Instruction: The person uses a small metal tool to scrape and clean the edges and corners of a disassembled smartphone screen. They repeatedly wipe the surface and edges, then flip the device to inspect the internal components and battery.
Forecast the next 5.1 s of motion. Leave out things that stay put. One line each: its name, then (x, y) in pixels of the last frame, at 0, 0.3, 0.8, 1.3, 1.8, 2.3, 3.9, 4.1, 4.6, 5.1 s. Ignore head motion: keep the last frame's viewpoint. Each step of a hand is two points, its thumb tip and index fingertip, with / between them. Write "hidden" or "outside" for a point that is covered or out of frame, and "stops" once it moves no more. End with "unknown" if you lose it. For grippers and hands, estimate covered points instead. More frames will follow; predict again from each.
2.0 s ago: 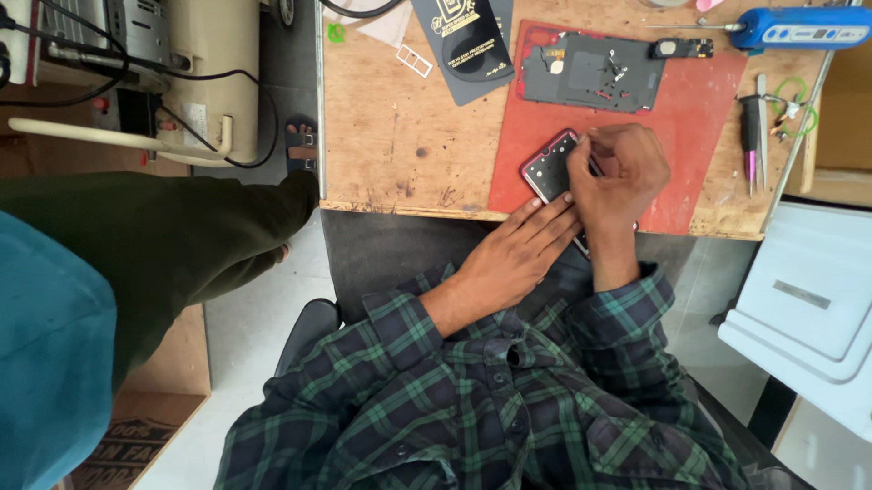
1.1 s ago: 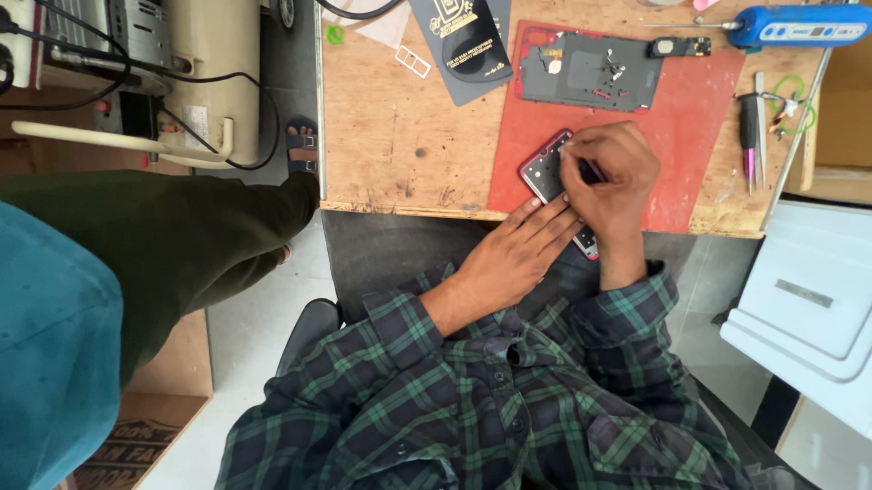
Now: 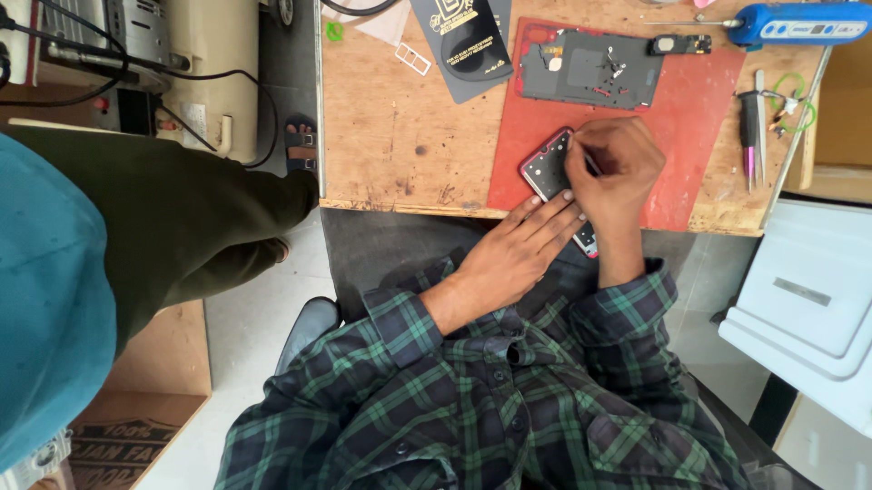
red-edged smartphone frame: (568, 191) (568, 191) (567, 188) (567, 193) (566, 189) (569, 191) (556, 196) (535, 195) (574, 170) (589, 169)
small metal blade: (585, 151) (591, 135) (587, 135) (583, 135) (579, 135) (585, 144) hidden hidden (548, 163) (530, 157)
left hand: (536, 266)/(580, 216) (535, 267)/(578, 217) (533, 266)/(580, 214) (534, 272)/(577, 216) (534, 264)/(581, 212) (541, 259)/(580, 212) (553, 227)/(548, 176) (536, 234)/(516, 176) (525, 221)/(511, 140) (527, 204)/(527, 137)
right hand: (576, 139)/(584, 139) (575, 135)/(582, 137) (595, 124)/(603, 123) (599, 144)/(600, 145) (582, 128)/(589, 126) (583, 133)/(591, 134) unknown

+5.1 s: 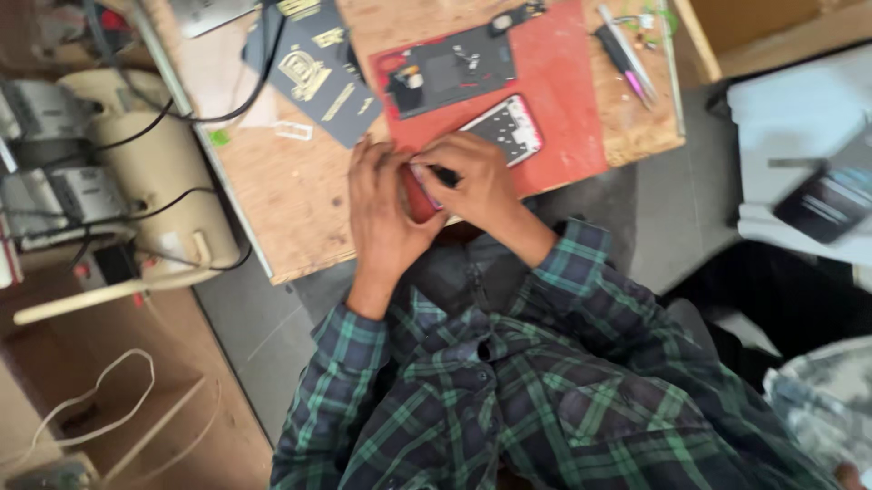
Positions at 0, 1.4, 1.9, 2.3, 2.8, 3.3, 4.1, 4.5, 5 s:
small metal blade: (420, 166) (462, 140) (431, 156) (423, 159) (422, 158) (465, 133) (525, 99) (529, 98) (534, 97)
right hand: (419, 169)/(419, 159) (453, 141)/(456, 136) (432, 158)/(434, 146) (427, 160)/(430, 152) (425, 158)/(430, 153) (439, 156)/(446, 155) (517, 101)/(527, 110) (507, 104)/(516, 106) (539, 89)/(549, 93)

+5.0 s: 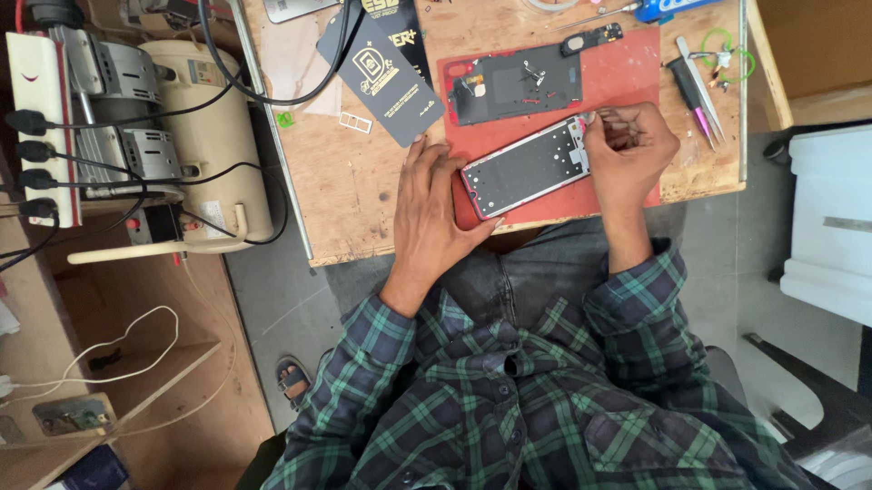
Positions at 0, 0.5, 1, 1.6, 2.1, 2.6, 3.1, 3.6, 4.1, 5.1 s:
red-edged smartphone frame: (526, 167) (526, 168) (527, 166) (528, 169) (528, 170) (528, 167) (521, 182) (516, 170) (586, 192) (518, 194)
small metal blade: (589, 120) (588, 118) (587, 116) (540, 137) (504, 153) (574, 132) (641, 111) (576, 149) (560, 150) (526, 154)
left hand: (496, 218)/(460, 157) (494, 218)/(464, 158) (494, 219)/(463, 160) (491, 218)/(463, 160) (493, 222)/(464, 164) (495, 217)/(460, 164) (513, 227)/(471, 201) (506, 225)/(465, 156) (536, 294)/(500, 219) (529, 265)/(536, 209)
right hand: (595, 113)/(605, 118) (576, 123)/(588, 139) (574, 116)/(580, 132) (486, 171)/(495, 181) (519, 147)/(529, 154) (591, 133)/(599, 131) (642, 124)/(642, 119) (587, 156)/(580, 158) (599, 188)/(591, 198) (532, 159)/(528, 151)

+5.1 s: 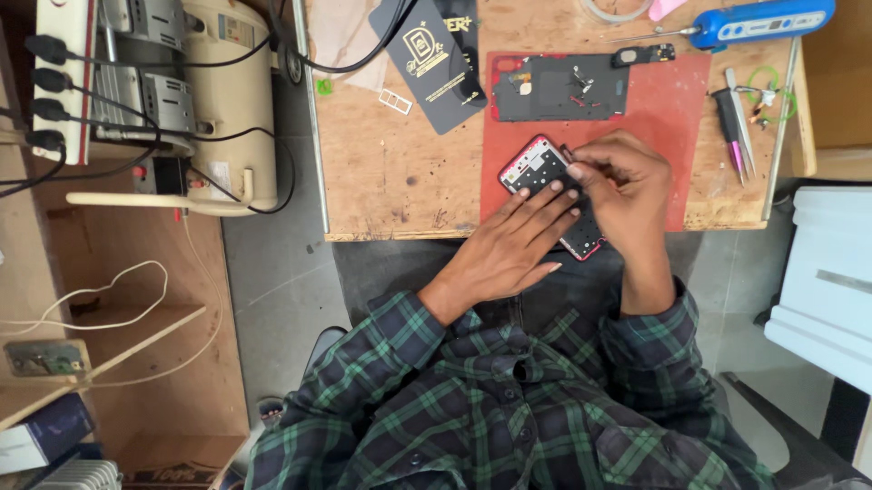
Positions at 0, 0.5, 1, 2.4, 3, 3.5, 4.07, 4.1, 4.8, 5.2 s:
small metal blade: (570, 158) (515, 179) (514, 181) (527, 179) hidden hidden (557, 155) (559, 155) hidden hidden
left hand: (555, 267)/(570, 213) (559, 279)/(559, 217) (562, 282)/(558, 220) (561, 285)/(561, 219) (564, 286)/(561, 221) (567, 286)/(561, 221) (567, 288)/(565, 215) (567, 288)/(563, 218) (565, 288)/(560, 222) (566, 279)/(571, 212)
right hand: (575, 164)/(573, 155) (520, 173)/(519, 166) (521, 178)/(520, 173) (533, 167)/(539, 168) (534, 163)/(538, 164) (527, 167)/(536, 166) (537, 162)/(541, 162) (535, 166)/(539, 165) (527, 158)/(530, 157) (515, 198)/(520, 180)

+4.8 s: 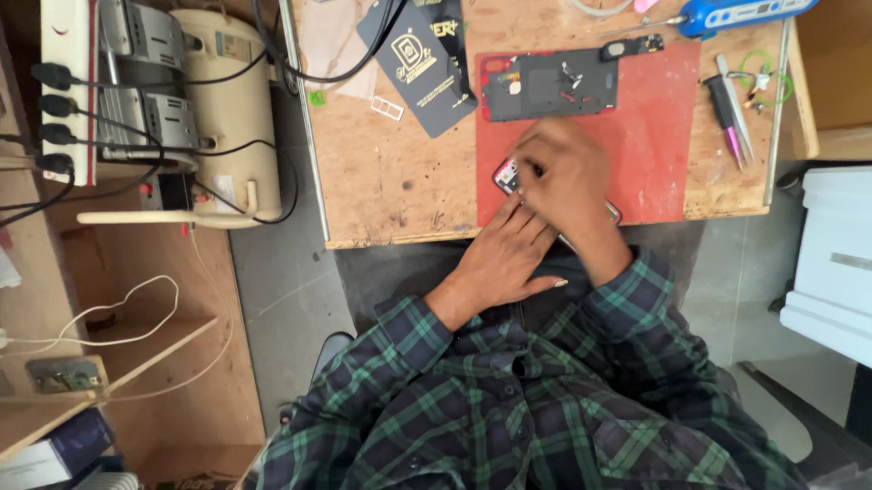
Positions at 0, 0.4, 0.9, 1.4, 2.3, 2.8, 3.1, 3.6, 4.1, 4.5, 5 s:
red-edged smartphone frame: (555, 199) (556, 193) (556, 191) (668, 395) (579, 174) stops
small metal blade: hidden hidden (618, 145) (755, 156) (556, 154) (519, 159) (521, 159) (547, 154) (579, 146) (604, 139) (634, 131)
left hand: (561, 284)/(553, 217) (561, 274)/(563, 207) (544, 241)/(586, 165) (696, 406)/(704, 369) (527, 230)/(496, 146) (530, 224)/(507, 151) stops
right hand: (516, 155)/(519, 154) (506, 196)/(510, 177) (629, 143)/(640, 150) (803, 153)/(826, 156) (556, 157)/(558, 148) (526, 158)/(529, 147) (527, 161)/(529, 152) (538, 156)/(547, 158) (533, 159)/(542, 163) (575, 146)/(582, 154) (630, 130)/(637, 144)

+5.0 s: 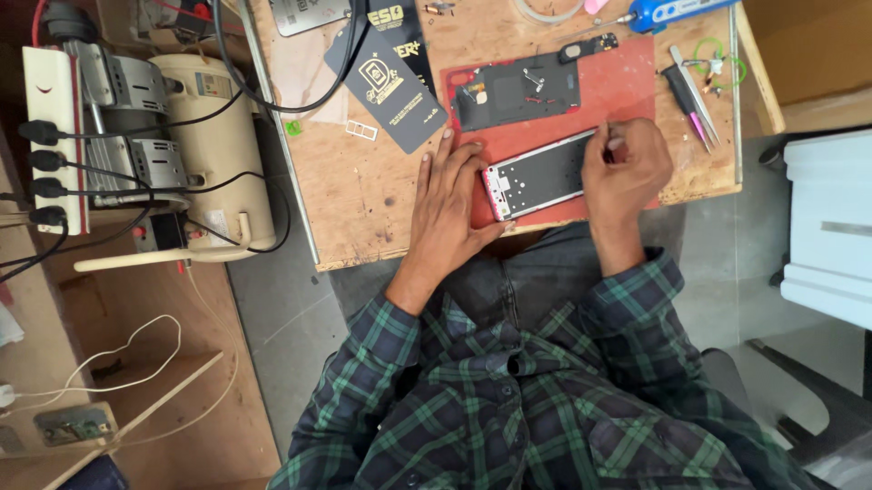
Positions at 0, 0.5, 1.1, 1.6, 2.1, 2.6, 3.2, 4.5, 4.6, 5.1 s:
red-edged smartphone frame: (550, 174) (551, 176) (558, 179) (591, 179) (514, 282) (465, 226) (454, 217) (465, 211) (463, 211) (470, 219)
small metal blade: (606, 132) (610, 145) (631, 134) (649, 126) (613, 142) (565, 106) (583, 82) hidden hidden hidden
left hand: (508, 227)/(485, 163) (503, 226)/(483, 166) (520, 229)/(499, 152) (592, 220)/(565, 156) (529, 326)/(521, 262) (416, 225)/(466, 176) (408, 213)/(454, 168) (415, 211)/(448, 162) (414, 210)/(447, 162) (420, 211)/(455, 163)
right hand: (602, 131)/(611, 145) (586, 154)/(594, 148) (531, 187)/(537, 183) (665, 130)/(678, 108) (611, 144)/(613, 136) (566, 110)/(568, 99) (586, 80)/(590, 72) (714, 97)/(701, 82) (727, 93)/(707, 84) (583, 71)/(581, 62)

